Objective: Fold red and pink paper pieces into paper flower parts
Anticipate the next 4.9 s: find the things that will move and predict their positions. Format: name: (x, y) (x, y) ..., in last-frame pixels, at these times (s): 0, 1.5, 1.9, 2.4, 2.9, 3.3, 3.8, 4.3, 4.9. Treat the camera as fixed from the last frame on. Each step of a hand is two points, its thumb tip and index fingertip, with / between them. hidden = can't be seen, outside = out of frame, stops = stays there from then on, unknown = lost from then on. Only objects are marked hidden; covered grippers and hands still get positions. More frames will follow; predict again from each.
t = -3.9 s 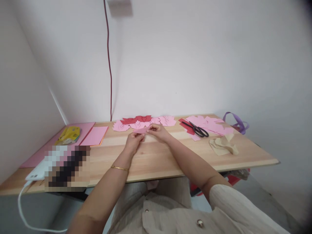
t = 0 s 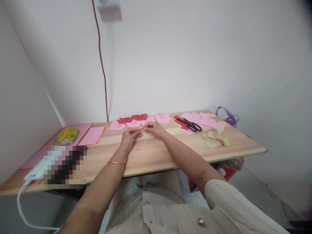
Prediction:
left hand: (141, 132)/(139, 130) (141, 131)/(138, 134) (142, 131)/(138, 135) (141, 131)/(138, 134) (141, 131)/(138, 134) (128, 126)/(127, 127) (141, 132)/(138, 134) (140, 132)/(138, 135) (138, 130)/(135, 125)
right hand: (144, 130)/(144, 128) (145, 126)/(146, 128) (143, 128)/(146, 130) (142, 129)/(145, 130) (141, 133)/(143, 134) (141, 134)/(142, 135) (141, 133)/(141, 132) (147, 124)/(150, 126) (145, 127)/(144, 128)

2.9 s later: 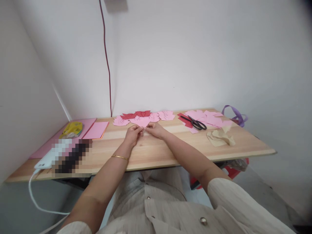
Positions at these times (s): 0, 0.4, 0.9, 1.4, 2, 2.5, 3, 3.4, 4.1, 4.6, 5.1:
left hand: (144, 127)/(141, 129) (131, 121)/(130, 123) (144, 128)/(141, 130) (143, 128)/(141, 131) (141, 126)/(138, 121) (141, 127)/(144, 127) (135, 128)/(136, 128) (138, 125)/(137, 121) (142, 126)/(141, 127) (139, 126)/(137, 127) (138, 124)/(137, 126)
right hand: (144, 129)/(146, 130) (144, 130)/(145, 131) (144, 129)/(144, 128) (150, 120)/(153, 123) (148, 123)/(147, 124) (145, 126)/(144, 128) (149, 124)/(148, 125) (150, 121)/(151, 123) (146, 126)/(146, 127) (151, 121)/(152, 123) (149, 124)/(150, 126)

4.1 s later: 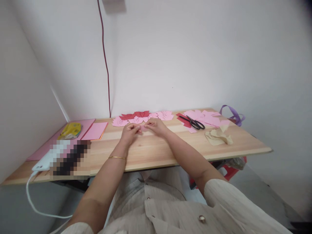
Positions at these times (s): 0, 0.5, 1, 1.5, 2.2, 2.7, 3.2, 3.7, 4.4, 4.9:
pink folded paper piece: (142, 127) (142, 126) (142, 127) (143, 123) (141, 127) (147, 133) (148, 131) (150, 132) (142, 126) (140, 126)
left hand: (141, 127)/(140, 127) (138, 126)/(136, 127) (137, 125)/(136, 127) (139, 125)/(139, 128) (142, 128)/(138, 130) (145, 131)/(143, 133) (146, 131)/(143, 134) (148, 134)/(145, 134) (144, 131)/(141, 131) (144, 130)/(143, 127)
right hand: (145, 126)/(146, 127) (150, 122)/(151, 124) (148, 125)/(149, 126) (149, 124)/(151, 125) (145, 129)/(148, 130) (144, 127)/(148, 128) (146, 123)/(149, 126) (145, 124)/(147, 127) (148, 123)/(150, 125) (144, 127)/(146, 127)

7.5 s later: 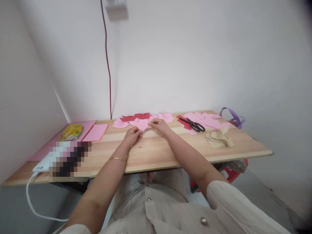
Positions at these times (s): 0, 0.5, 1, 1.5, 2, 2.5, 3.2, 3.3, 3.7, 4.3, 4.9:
left hand: (143, 131)/(140, 133) (143, 130)/(140, 132) (144, 132)/(142, 133) (145, 132)/(143, 133) (142, 130)/(140, 132) (143, 130)/(141, 131) (142, 129)/(140, 130) (142, 130)/(140, 131) (141, 130)/(138, 131) (137, 125)/(136, 128) (144, 131)/(142, 131)
right hand: (149, 124)/(151, 125) (145, 130)/(146, 129) (146, 129)/(147, 129) (145, 131)/(145, 129) (148, 125)/(149, 124) (144, 131)/(146, 132) (143, 132)/(145, 132) (144, 131)/(146, 132) (149, 122)/(150, 122) (147, 126)/(148, 127) (143, 131)/(144, 130)

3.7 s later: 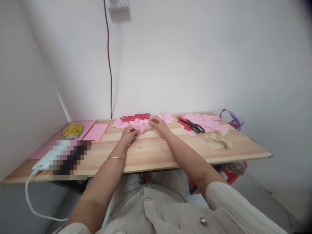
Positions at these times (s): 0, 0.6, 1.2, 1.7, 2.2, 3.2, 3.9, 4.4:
left hand: (141, 130)/(138, 132) (137, 125)/(136, 129) (144, 131)/(142, 131) (142, 129)/(140, 131) (143, 131)/(141, 132) (140, 127)/(138, 129) (142, 131)/(140, 134) (139, 128)/(138, 123)
right hand: (149, 123)/(150, 122) (147, 126)/(148, 127) (143, 131)/(144, 130) (152, 120)/(154, 123) (144, 130)/(146, 131) (144, 131)/(145, 132) (148, 125)/(149, 126) (147, 126)/(147, 128)

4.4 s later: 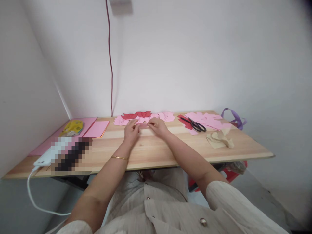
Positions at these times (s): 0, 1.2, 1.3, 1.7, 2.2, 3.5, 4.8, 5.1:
left hand: (140, 126)/(139, 121) (141, 127)/(139, 124) (143, 129)/(142, 126) (142, 128)/(139, 130) (145, 129)/(142, 131) (133, 122)/(131, 124) (143, 127)/(140, 130) (139, 125)/(138, 126)
right hand: (148, 124)/(148, 126) (151, 121)/(152, 123) (150, 122)/(151, 124) (153, 118)/(153, 122) (146, 125)/(149, 127) (144, 130)/(146, 132) (154, 117)/(154, 121) (149, 122)/(150, 124)

